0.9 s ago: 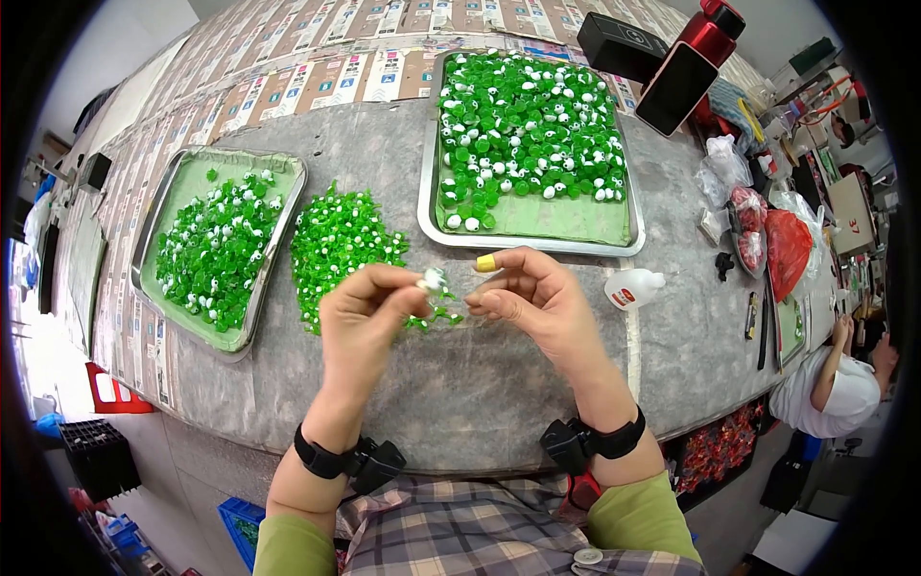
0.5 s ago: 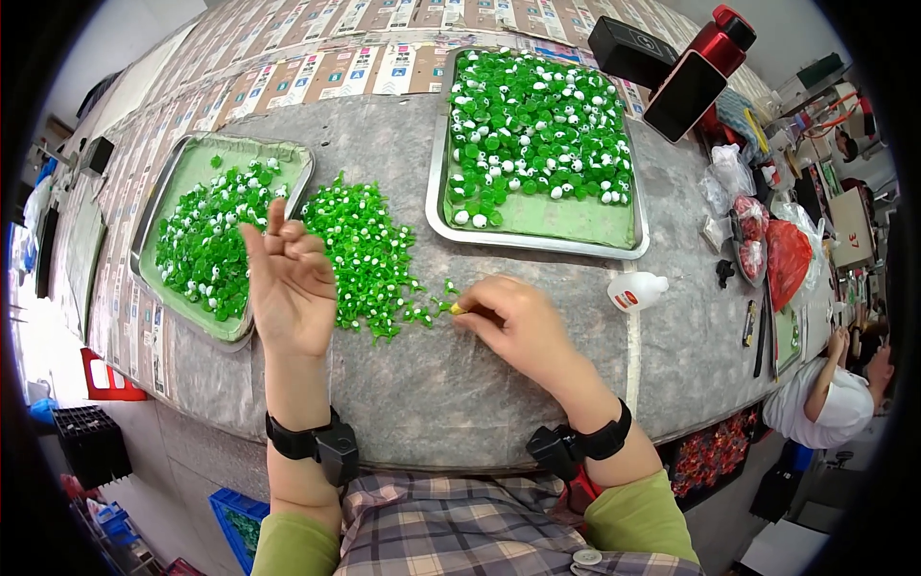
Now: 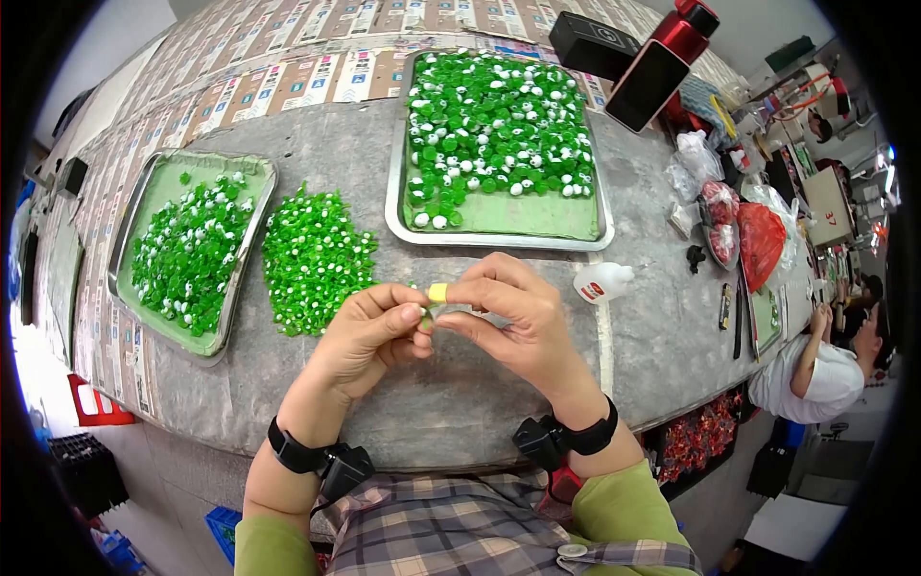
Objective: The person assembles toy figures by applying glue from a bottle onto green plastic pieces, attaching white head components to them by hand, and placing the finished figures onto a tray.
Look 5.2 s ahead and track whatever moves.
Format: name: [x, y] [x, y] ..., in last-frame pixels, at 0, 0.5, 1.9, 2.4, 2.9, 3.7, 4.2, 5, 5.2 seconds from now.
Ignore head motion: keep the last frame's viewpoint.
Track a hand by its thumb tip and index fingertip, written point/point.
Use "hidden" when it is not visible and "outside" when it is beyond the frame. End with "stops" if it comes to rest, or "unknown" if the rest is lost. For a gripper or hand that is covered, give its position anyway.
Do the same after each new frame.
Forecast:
small green plastic body piece: [426, 312] [408, 291] [403, 290] [429, 303] [429, 302] [430, 301] [422, 297] stops
white glue bottle with red label: [602, 282] [599, 279] [542, 253] [555, 300] [542, 306] [546, 302] [548, 300] [609, 274] [610, 277]
left hand: [411, 304]/[425, 307] [391, 284]/[401, 277] [388, 284]/[394, 274] [410, 300]/[418, 294] unknown
right hand: [455, 317]/[456, 295] [596, 298]/[612, 272] [539, 262]/[547, 239] [563, 332]/[580, 270] [535, 337]/[567, 282] unknown

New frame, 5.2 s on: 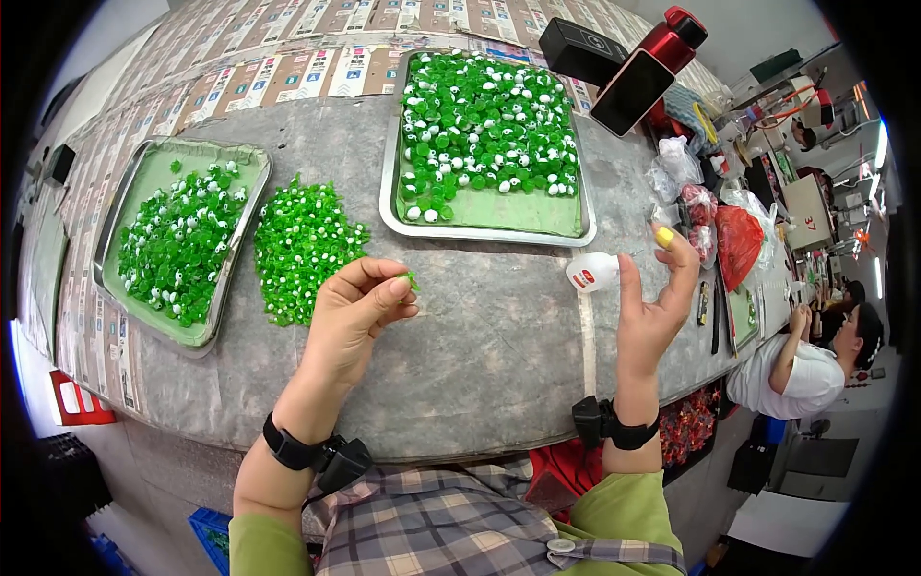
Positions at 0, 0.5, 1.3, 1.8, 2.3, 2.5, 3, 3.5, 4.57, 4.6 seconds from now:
small green plastic body piece: [412, 282] [413, 283] [411, 283] [419, 289] [424, 297] [421, 291] [294, 229] hidden hidden hidden
white toy head with green cap: [445, 213] [447, 210] [428, 289] [433, 285] [435, 295] [433, 289] [300, 221] hidden hidden hidden
left hand: [399, 282]/[399, 271] [400, 282]/[403, 273] [394, 280]/[399, 271] [406, 289]/[408, 281] [416, 306]/[414, 297] [418, 302]/[413, 293] [290, 242]/[285, 235] [564, 539]/[581, 507] outside outside
right hand: [621, 254]/[648, 234] [455, 217]/[453, 196] [442, 297]/[434, 277] [446, 295]/[444, 275] [447, 298]/[432, 277] [444, 291]/[427, 275] [457, 278]/[443, 267] [431, 267]/[421, 264] [440, 269]/[428, 265] [442, 269]/[430, 265]

